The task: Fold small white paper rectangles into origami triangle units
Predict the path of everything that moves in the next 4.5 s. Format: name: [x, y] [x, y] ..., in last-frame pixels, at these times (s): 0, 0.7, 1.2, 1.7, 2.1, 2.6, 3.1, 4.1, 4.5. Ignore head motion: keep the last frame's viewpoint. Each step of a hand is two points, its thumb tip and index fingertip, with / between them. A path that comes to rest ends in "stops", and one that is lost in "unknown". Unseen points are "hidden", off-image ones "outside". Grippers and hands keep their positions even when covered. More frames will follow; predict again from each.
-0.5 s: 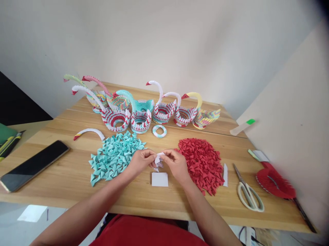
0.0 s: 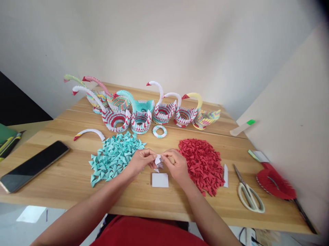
small folded white paper: [158, 159] [156, 158] [159, 161] [162, 162] [162, 152] [163, 145] [162, 148] stops
left hand: [159, 155]/[157, 160] [158, 153]/[156, 157] [160, 158]/[158, 161] [161, 160]/[160, 163] [160, 154]/[158, 158] [162, 147]/[161, 154] [161, 149]/[161, 156] [161, 153]/[161, 159] [164, 153]/[162, 159]
right hand: [164, 156]/[161, 157] [163, 158]/[157, 158] [160, 157]/[160, 160] [162, 156]/[164, 160] [168, 152]/[165, 155] [166, 149]/[166, 150] [167, 151]/[163, 152] [165, 151]/[164, 147] [165, 152]/[162, 145]

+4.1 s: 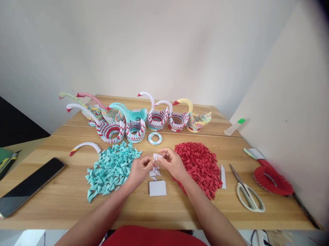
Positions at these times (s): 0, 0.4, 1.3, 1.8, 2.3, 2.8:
small folded white paper: [157, 157] [157, 157] [158, 160] [157, 157] [155, 162] [151, 161]
left hand: [155, 160]/[156, 167] [158, 161]/[157, 167] [160, 165]/[158, 169] [157, 161]/[154, 166] [153, 156]/[156, 165] [151, 155]/[153, 152]
right hand: [159, 158]/[159, 154] [159, 159]/[157, 153] [158, 159]/[160, 164] [160, 156]/[158, 160] [161, 159]/[156, 161] [156, 161]/[154, 165]

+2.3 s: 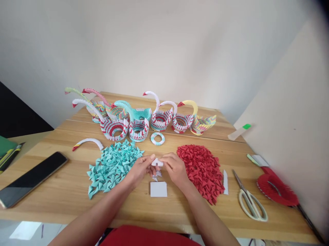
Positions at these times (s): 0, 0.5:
left hand: [156, 157]/[158, 166] [154, 156]/[156, 152]

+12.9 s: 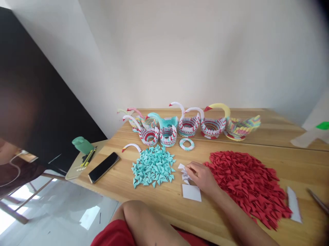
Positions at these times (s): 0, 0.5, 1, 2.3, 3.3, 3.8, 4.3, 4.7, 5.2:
small folded white paper: [182, 167] [182, 167] hidden [188, 162] [188, 163] [186, 165] stops
right hand: [186, 168]/[187, 174] [186, 169]/[186, 174] [186, 170]/[187, 176] [195, 159]/[193, 164] [191, 164]/[192, 167] [194, 165]/[190, 165] stops

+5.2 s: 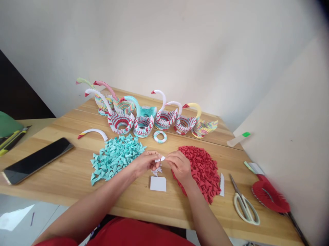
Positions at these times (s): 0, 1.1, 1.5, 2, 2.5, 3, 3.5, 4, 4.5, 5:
small folded white paper: [160, 159] [161, 156] [162, 156] [161, 157] [163, 160] [166, 158] [166, 158] [168, 160] [166, 159] [167, 157]
right hand: [168, 160]/[164, 160] [166, 157]/[164, 159] [165, 156]/[166, 153] [165, 157]/[162, 153] [165, 157]/[164, 158] [168, 155]/[166, 158] [168, 154]/[168, 161] [168, 154]/[170, 162] [166, 156]/[168, 162] [171, 152]/[165, 157]

